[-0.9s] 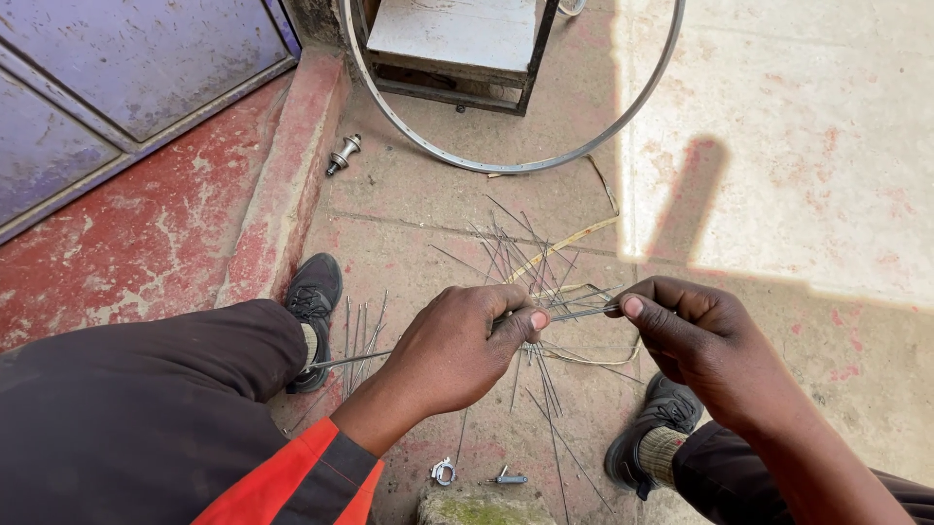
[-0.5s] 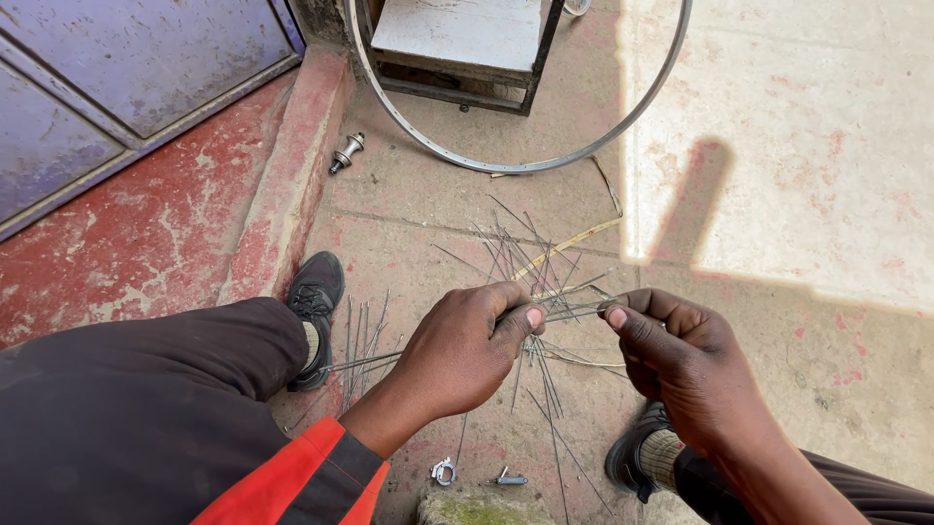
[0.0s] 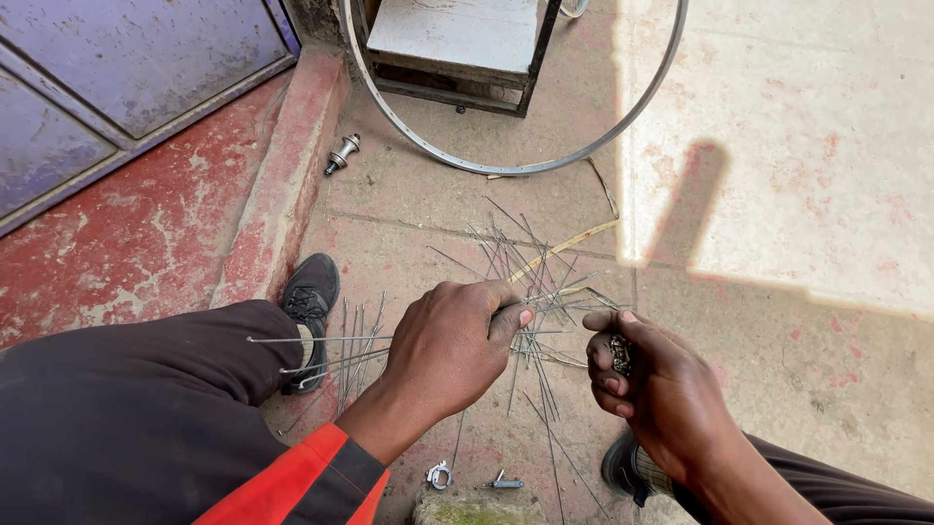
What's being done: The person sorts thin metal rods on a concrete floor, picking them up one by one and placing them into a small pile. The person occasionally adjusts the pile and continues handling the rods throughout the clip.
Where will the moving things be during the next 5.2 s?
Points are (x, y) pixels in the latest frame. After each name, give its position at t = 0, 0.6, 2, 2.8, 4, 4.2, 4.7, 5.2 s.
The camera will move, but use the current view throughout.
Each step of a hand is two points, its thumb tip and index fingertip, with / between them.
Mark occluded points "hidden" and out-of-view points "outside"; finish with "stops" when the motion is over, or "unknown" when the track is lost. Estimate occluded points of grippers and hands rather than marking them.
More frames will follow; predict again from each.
bunch of thin metal spokes: (445, 327) (437, 318) (445, 313) (437, 309) (430, 306) (435, 306) (434, 311) (431, 312)
handful of small metal spoke nipples: (620, 354) (637, 360) hidden hidden (656, 342) hidden hidden hidden
left hand: (520, 311)/(504, 336) (510, 335)/(505, 336) (515, 328)/(522, 325) stops
right hand: (628, 319)/(589, 322) (650, 325)/(597, 330) (635, 344)/(604, 347) (616, 348)/(600, 353) (620, 345)/(602, 338) (635, 312)/(623, 370) (636, 308)/(619, 362) (613, 339)/(601, 358)

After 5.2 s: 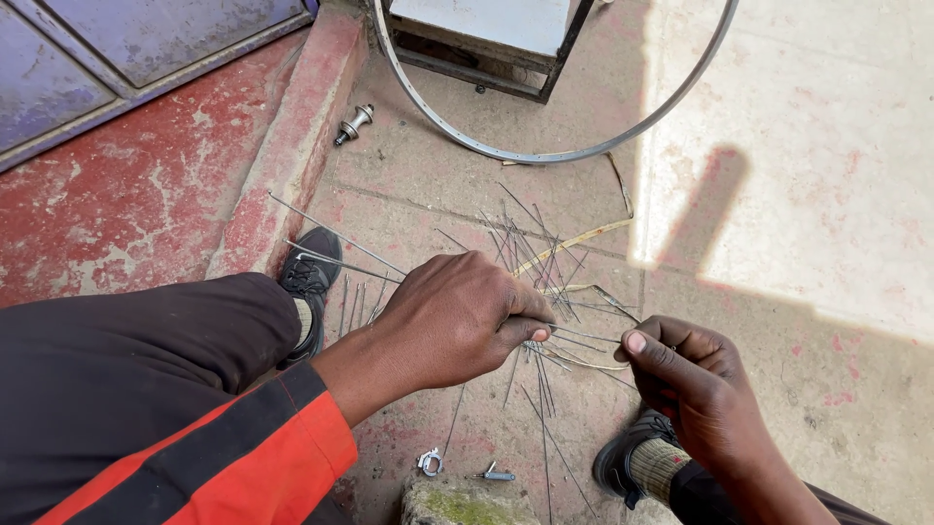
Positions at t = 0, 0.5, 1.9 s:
right hand: (637, 342)/(621, 360) (652, 317)/(639, 381) (663, 307)/(633, 389)

